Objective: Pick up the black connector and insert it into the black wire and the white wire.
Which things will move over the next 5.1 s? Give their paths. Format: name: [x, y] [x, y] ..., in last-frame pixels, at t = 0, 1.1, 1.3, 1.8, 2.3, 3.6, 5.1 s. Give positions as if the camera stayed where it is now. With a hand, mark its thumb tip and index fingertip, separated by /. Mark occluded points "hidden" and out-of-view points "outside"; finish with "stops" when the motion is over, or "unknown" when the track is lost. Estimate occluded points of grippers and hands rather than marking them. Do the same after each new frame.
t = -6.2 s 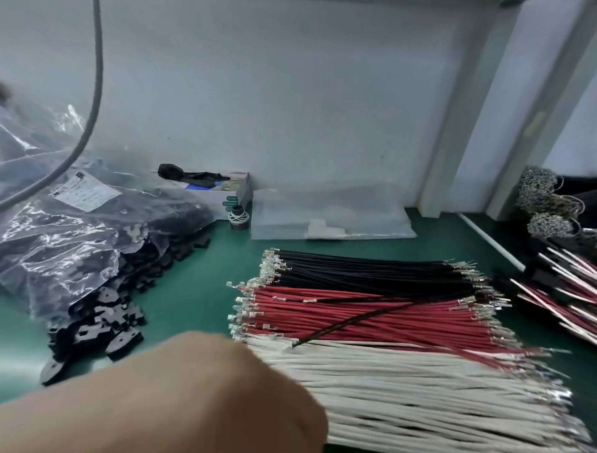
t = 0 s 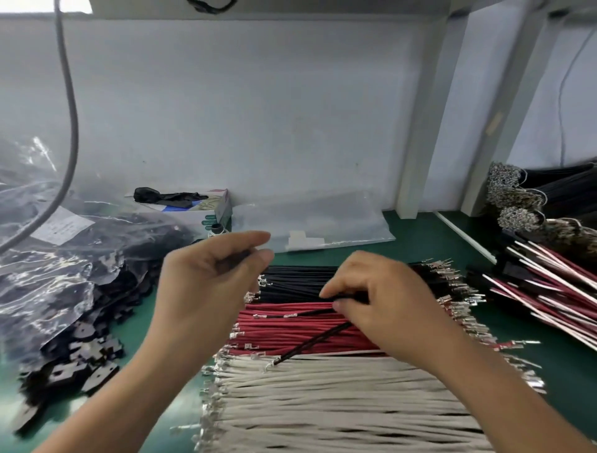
black plastic connector: hidden [265, 289] [261, 287] [265, 298] [271, 305] [250, 282] [242, 264]
black wire with terminal: hidden [368, 268] [367, 251] [370, 293] [381, 305] [366, 288] [360, 269]
black wire with terminal: [347, 326] [347, 326] [347, 326] [347, 326] [347, 326] [346, 305] hidden

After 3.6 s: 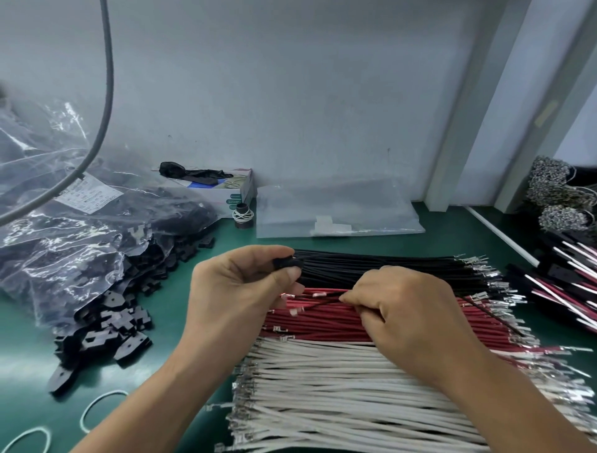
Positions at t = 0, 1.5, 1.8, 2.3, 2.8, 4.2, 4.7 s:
black plastic connector: [285, 263] [280, 245] [285, 249] [301, 260] [303, 265] [290, 275] [286, 272]
black wire with terminal: [410, 278] [408, 259] [409, 238] [423, 250] [439, 235] hidden hidden
red wire with terminal: hidden [408, 306] [418, 301] [441, 309] [442, 309] [431, 313] [424, 312]
left hand: [296, 273]/[293, 252] [281, 246]/[282, 231] [279, 251]/[287, 241] [292, 260]/[304, 255] [307, 265]/[307, 264] [308, 290]/[302, 272] [300, 287]/[298, 266]
right hand: [364, 309]/[340, 309] [336, 274]/[330, 278] [357, 282]/[334, 272] [348, 275]/[346, 279] [350, 280]/[347, 277] [313, 340]/[318, 326] [339, 303]/[330, 304]

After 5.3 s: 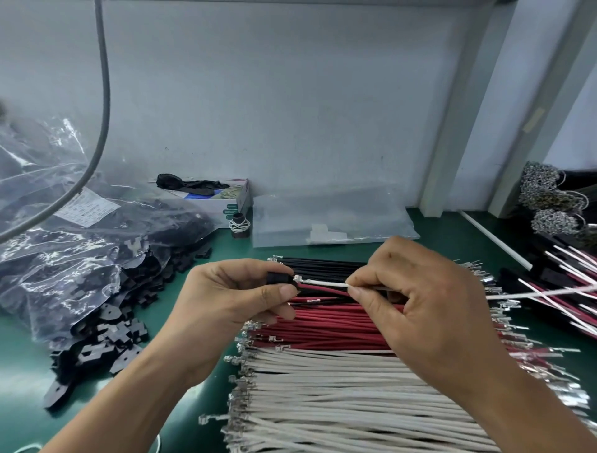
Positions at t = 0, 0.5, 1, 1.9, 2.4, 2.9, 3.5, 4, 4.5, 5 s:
black plastic connector: [280, 279] [284, 283] [287, 292] [293, 159] [543, 262] hidden hidden hidden hidden hidden
black wire with terminal: hidden hidden hidden [420, 211] outside hidden hidden hidden hidden hidden
red wire with terminal: [415, 313] [424, 312] [425, 323] [424, 209] outside hidden hidden hidden hidden hidden
white wire with terminal: [438, 295] [438, 304] [425, 318] [426, 211] outside hidden hidden hidden hidden hidden
black plastic connector: hidden hidden hidden hidden hidden [225, 276] [251, 274] [270, 275] [281, 289] [287, 298]
black wire with terminal: hidden hidden hidden hidden hidden hidden [382, 288] [400, 282] [410, 293] [409, 308]
left hand: [294, 296]/[291, 274] [298, 301]/[298, 279] [302, 313]/[302, 288] [152, 326]/[153, 301] unknown
right hand: [351, 286]/[354, 295] [345, 289]/[345, 296] [326, 298]/[332, 306] [443, 210]/[436, 207] outside [367, 266]/[358, 262] [326, 279]/[330, 284] [324, 273]/[325, 283] [338, 284]/[337, 289] [333, 289]/[334, 297]

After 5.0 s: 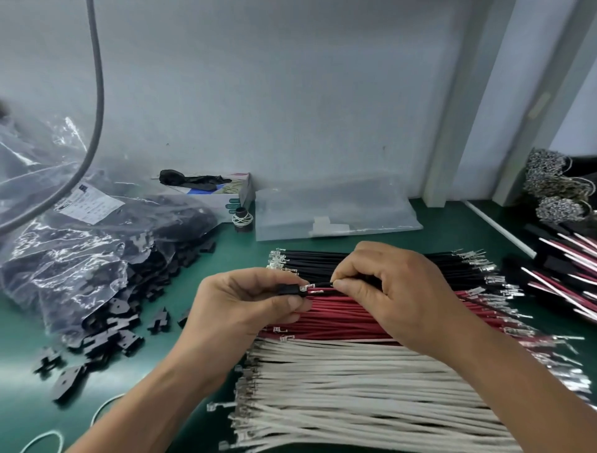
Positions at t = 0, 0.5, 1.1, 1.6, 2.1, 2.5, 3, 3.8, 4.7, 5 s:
black plastic connector: [290, 290] [299, 288] [276, 268] [266, 264] [271, 265] [272, 267] [280, 278] [284, 277] [286, 276] [275, 278]
black wire with terminal: [410, 297] [427, 298] [404, 286] [392, 262] [400, 245] [401, 262] hidden hidden hidden hidden
red wire with terminal: hidden hidden [399, 312] [402, 312] [409, 293] [410, 299] [418, 305] [419, 291] [418, 294] [403, 303]
left hand: [300, 303]/[299, 281] [306, 300]/[304, 277] [287, 275]/[283, 251] [266, 265]/[264, 252] [262, 265]/[275, 261] [275, 270]/[274, 266] [286, 288]/[279, 280] [291, 297]/[295, 268] [293, 286]/[297, 282] [285, 288]/[289, 271]
right hand: [335, 280]/[336, 288] [325, 279]/[325, 287] [307, 299]/[312, 303] [314, 283]/[306, 283] [328, 270]/[320, 267] [326, 276]/[316, 278] [325, 285]/[324, 291] [328, 268]/[327, 276] [328, 273]/[333, 274] [293, 346]/[293, 329]

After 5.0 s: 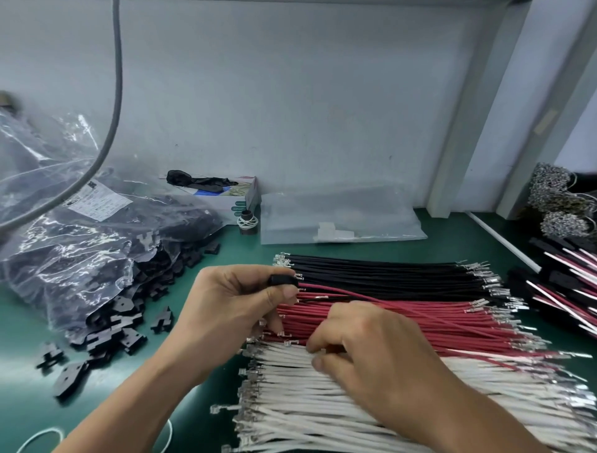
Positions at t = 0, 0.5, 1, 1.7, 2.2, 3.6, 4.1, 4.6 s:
black plastic connector: [283, 281] [278, 281] [282, 287] [289, 302] [358, 93] hidden hidden hidden
black wire with terminal: hidden hidden [412, 294] [420, 317] [441, 207] hidden hidden hidden
red wire with terminal: [410, 311] [409, 313] [417, 315] [425, 329] [442, 204] hidden hidden hidden
white wire with terminal: hidden [418, 318] [426, 318] [435, 338] [446, 204] hidden hidden hidden
black plastic connector: hidden hidden hidden hidden hidden [221, 275] [227, 258] [275, 277]
black wire with terminal: hidden hidden hidden hidden hidden [398, 299] [417, 240] [402, 284]
left hand: [293, 292]/[296, 275] [284, 294]/[285, 281] [292, 300]/[294, 291] [304, 315]/[305, 303] [211, 279]/[193, 270] [232, 285]/[243, 260] [235, 266]/[240, 249] [277, 291]/[279, 268]
right hand: [299, 350]/[298, 333] [349, 291]/[338, 296] [344, 288]/[343, 297] [323, 301]/[331, 312] [432, 214]/[422, 219] [336, 295]/[332, 291] [364, 225]/[351, 227] [331, 273]/[325, 269]

